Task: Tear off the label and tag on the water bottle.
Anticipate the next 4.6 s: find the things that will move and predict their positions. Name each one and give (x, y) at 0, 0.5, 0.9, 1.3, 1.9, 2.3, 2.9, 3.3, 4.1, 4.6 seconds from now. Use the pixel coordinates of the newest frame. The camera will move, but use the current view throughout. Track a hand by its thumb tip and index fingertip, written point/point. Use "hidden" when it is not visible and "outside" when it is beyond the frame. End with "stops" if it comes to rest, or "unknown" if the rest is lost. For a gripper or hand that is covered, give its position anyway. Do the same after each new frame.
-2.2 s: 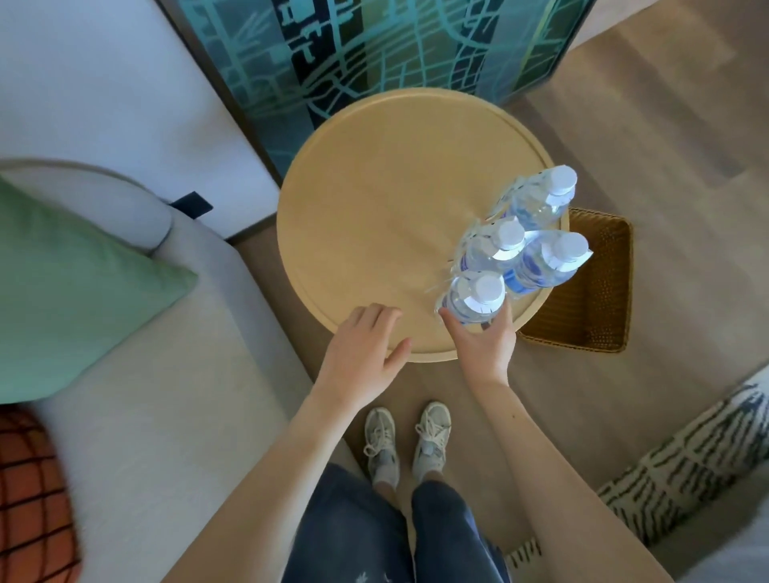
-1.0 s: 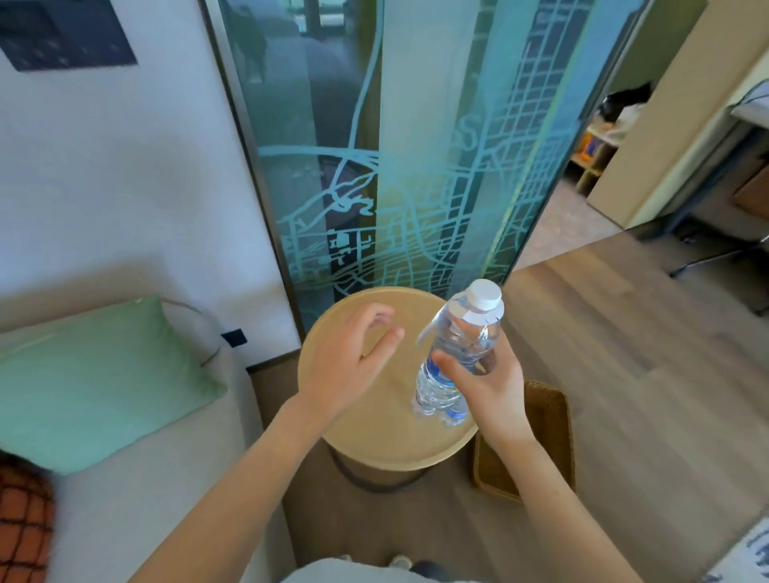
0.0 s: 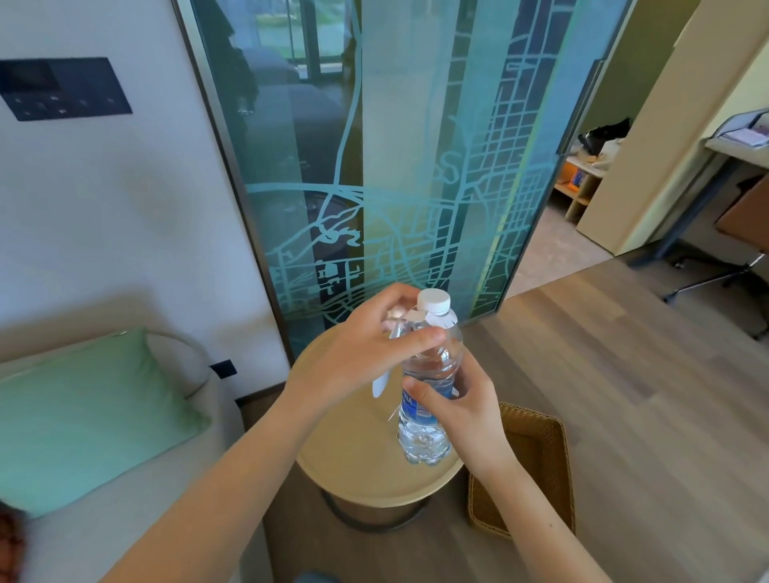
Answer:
clear water bottle with white cap: (429, 377) (403, 334) (368, 297) (375, 294) (377, 290) (364, 310) (365, 338) (367, 340) (384, 180) (388, 144)
white paper neck tag: (387, 361) (383, 284) (326, 252) (331, 240) (324, 257) (319, 322) (332, 363) (330, 360) (316, 349) (316, 349)
blue Aquafina label: (419, 405) (390, 355) (355, 309) (361, 306) (358, 303) (347, 319) (350, 343) (351, 346) (374, 186) (383, 141)
left hand: (445, 328)/(438, 306) (399, 267)/(411, 273) (367, 238)/(365, 242) (374, 230)/(373, 240) (345, 236)/(349, 240) (322, 301)/(325, 304) (331, 346)/(333, 347) (325, 351)/(326, 352) (358, 201)/(388, 206) (374, 167)/(396, 183)
right hand: (408, 378)/(420, 343) (380, 333)/(399, 311) (347, 295)/(367, 274) (352, 293)/(376, 274) (359, 287)/(378, 279) (350, 309)/(365, 300) (352, 335)/(366, 331) (352, 339)/(365, 335) (372, 144)/(394, 178) (397, 144)/(392, 174)

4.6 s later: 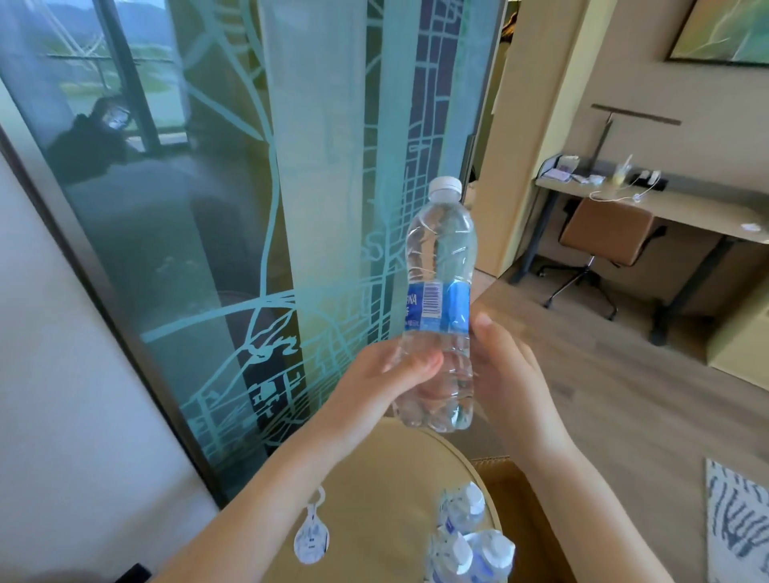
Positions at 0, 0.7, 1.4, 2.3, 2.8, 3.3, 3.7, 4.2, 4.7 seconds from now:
clear water bottle with white cap: (437, 305) (450, 313) (436, 314) (441, 318) (428, 325) (436, 320) (441, 327) (445, 326) (462, 332)
blue Aquafina label: (436, 307) (448, 320) (433, 323) (442, 329) (450, 327) (455, 325) (441, 332) (457, 334) (470, 340)
left hand: (446, 350)/(463, 354) (456, 364)/(467, 355) (468, 377)/(464, 352) (460, 386)/(458, 363) (447, 393)/(450, 375) (452, 398)/(460, 374) (453, 409)/(456, 380) (461, 405)/(454, 378) (479, 415)/(483, 386)
right hand: (468, 313)/(431, 329) (465, 330)/(488, 319) (458, 330)/(456, 349) (480, 332)/(469, 354) (507, 328)/(496, 346) (516, 335)/(507, 351) (483, 346)/(475, 350) (512, 346)/(488, 339) (526, 348)/(505, 345)

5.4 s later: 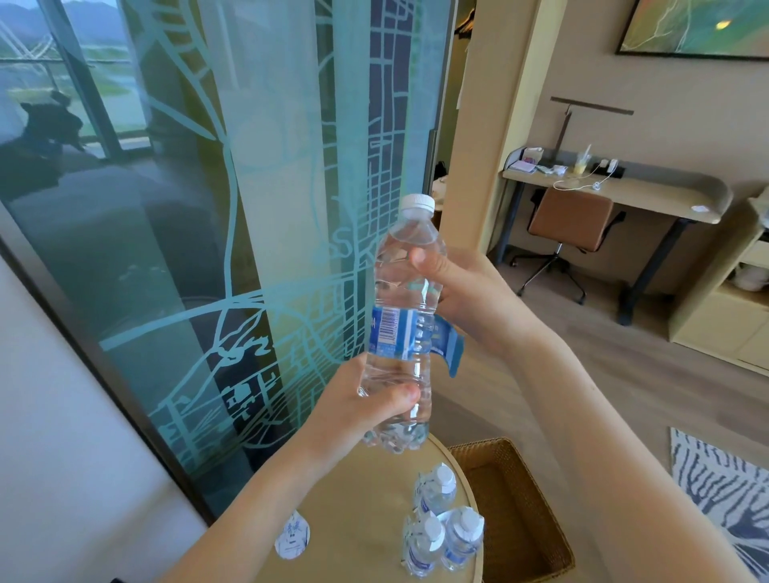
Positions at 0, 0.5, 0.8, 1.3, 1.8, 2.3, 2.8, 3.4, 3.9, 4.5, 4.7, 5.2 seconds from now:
clear water bottle with white cap: (404, 325) (410, 335) (414, 346) (436, 335) (439, 344) (438, 358) (438, 362) (448, 366) (376, 445) (366, 474) (362, 481) (355, 501)
blue Aquafina label: (411, 335) (410, 351) (413, 366) (411, 337) (376, 342) (375, 368) (368, 378) (351, 400) (326, 537) outside outside outside
left hand: (412, 397)/(413, 365) (415, 392)/(422, 374) (398, 359)/(433, 371) (379, 326)/(399, 323) (354, 336)/(358, 328) (364, 369)/(372, 366) (369, 380)/(375, 380) (365, 410)/(366, 407) (331, 525)/(325, 525) outside outside outside/(309, 577)
right hand: (407, 248)/(390, 255) (422, 261)/(402, 264) (423, 274)/(404, 273) (459, 262)/(435, 266) (455, 287)/(447, 288) (453, 306)/(450, 307) (451, 315)/(454, 313) (458, 323)/(459, 321) (371, 420)/(378, 410) (352, 463)/(369, 444) (346, 478)/(372, 450) (339, 507)/(365, 479)

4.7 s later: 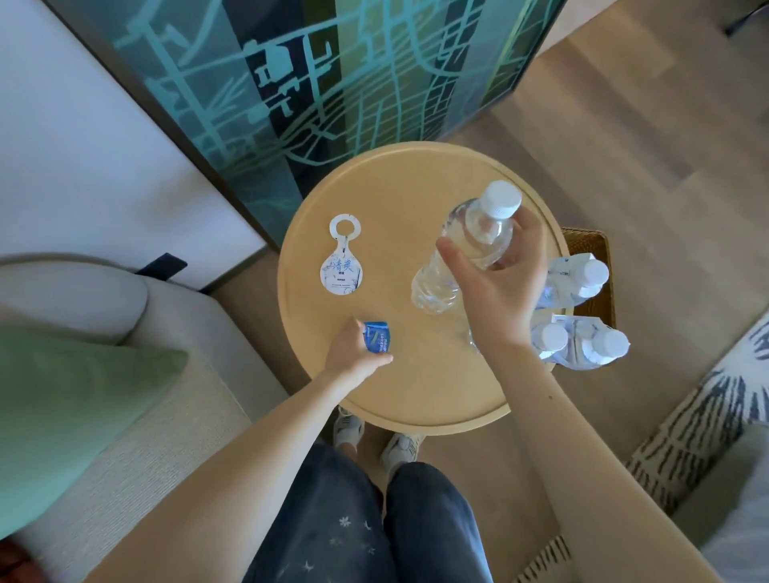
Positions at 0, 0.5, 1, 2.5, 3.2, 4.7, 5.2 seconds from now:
clear water bottle with white cap: (464, 250) (436, 268) (432, 283) stops
clear water bottle with white cap: (589, 343) (589, 343) (589, 343) (589, 343) (692, 382) hidden hidden
white paper neck tag: hidden hidden hidden (563, 320) (683, 340) hidden hidden
left hand: (389, 359)/(367, 337) (385, 350)/(357, 320) (376, 328)/(367, 309) (480, 362)/(478, 339) (484, 375)/(477, 345) unknown
right hand: (444, 240)/(498, 206) (412, 269)/(461, 245) (402, 283)/(461, 248) (541, 362)/(589, 336) (650, 383)/(708, 358) unknown

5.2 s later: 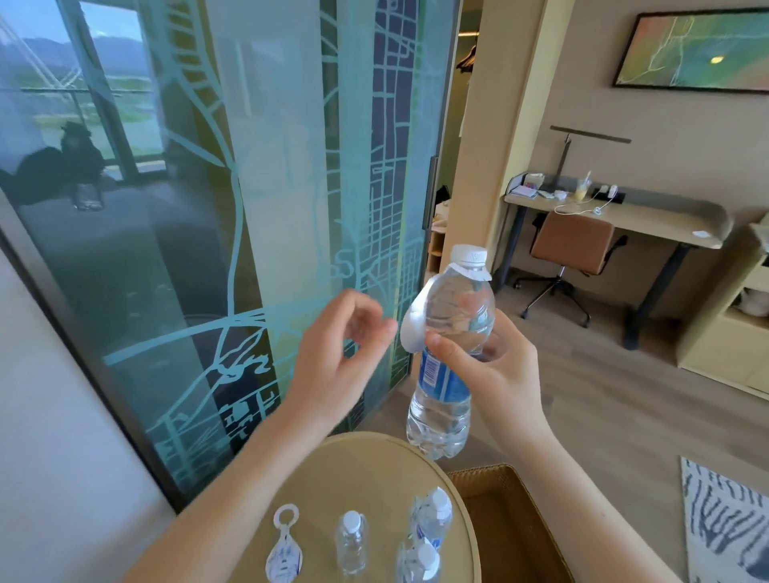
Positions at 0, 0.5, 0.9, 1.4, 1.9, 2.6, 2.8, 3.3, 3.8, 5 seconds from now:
clear water bottle with white cap: (451, 355) (438, 374) (433, 385) (431, 391) (427, 395) (383, 433) (354, 452) (322, 485) (316, 498) (423, 291)
white paper neck tag: (419, 313) (401, 333) (421, 313) (417, 309) (413, 297) (304, 441) (270, 496) (277, 569) (287, 557) (269, 531)
left hand: (392, 320)/(388, 325) (423, 323)/(431, 291) (410, 308)/(411, 298) (404, 306)/(401, 299) (400, 278)/(390, 291) (308, 409)/(311, 421) (271, 467)/(276, 473) (273, 546)/(276, 545) (280, 537)/(279, 532) (427, 354)/(425, 323)
right hand: (431, 338)/(447, 314) (423, 361)/(430, 334) (420, 371)/(427, 343) (417, 376)/(421, 351) (407, 390)/(415, 360) (365, 432)/(379, 405) (336, 456)/(351, 430) (308, 486)/(325, 467) (302, 497)/(319, 474) (410, 251)/(419, 253)

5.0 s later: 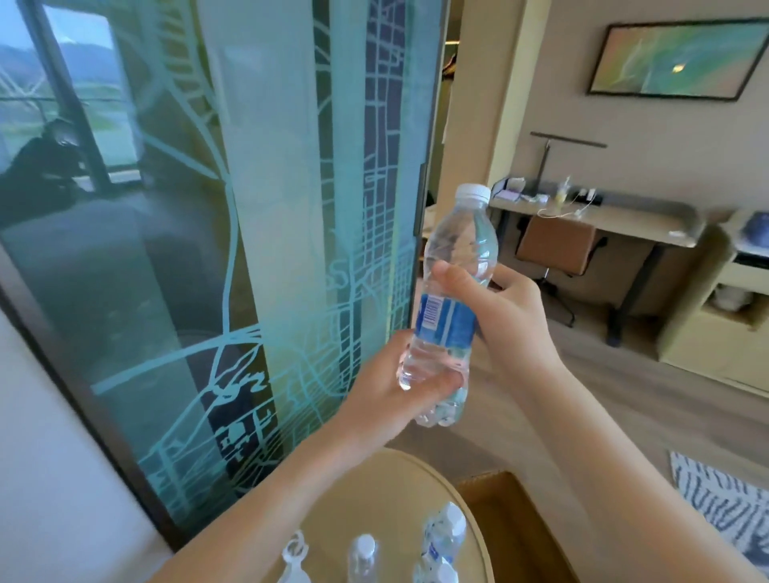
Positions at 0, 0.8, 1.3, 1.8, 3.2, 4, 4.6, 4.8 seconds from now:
clear water bottle with white cap: (449, 308) (465, 327) (460, 334) (446, 320) (472, 337) (451, 341) (464, 296) (482, 298)
left hand: (460, 374)/(451, 340) (476, 392)/(467, 360) (476, 394)/(475, 364) (471, 386)/(457, 355) (464, 388)/(461, 372) (450, 382)/(494, 385) (485, 372)/(446, 352) (490, 378)/(437, 329)
right hand: (437, 268)/(442, 269) (455, 337)/(462, 303) (467, 345)/(468, 302) (471, 331)/(473, 304) (486, 276)/(463, 281) (486, 278)/(455, 279) (476, 299)/(464, 299) (484, 290)/(473, 299)

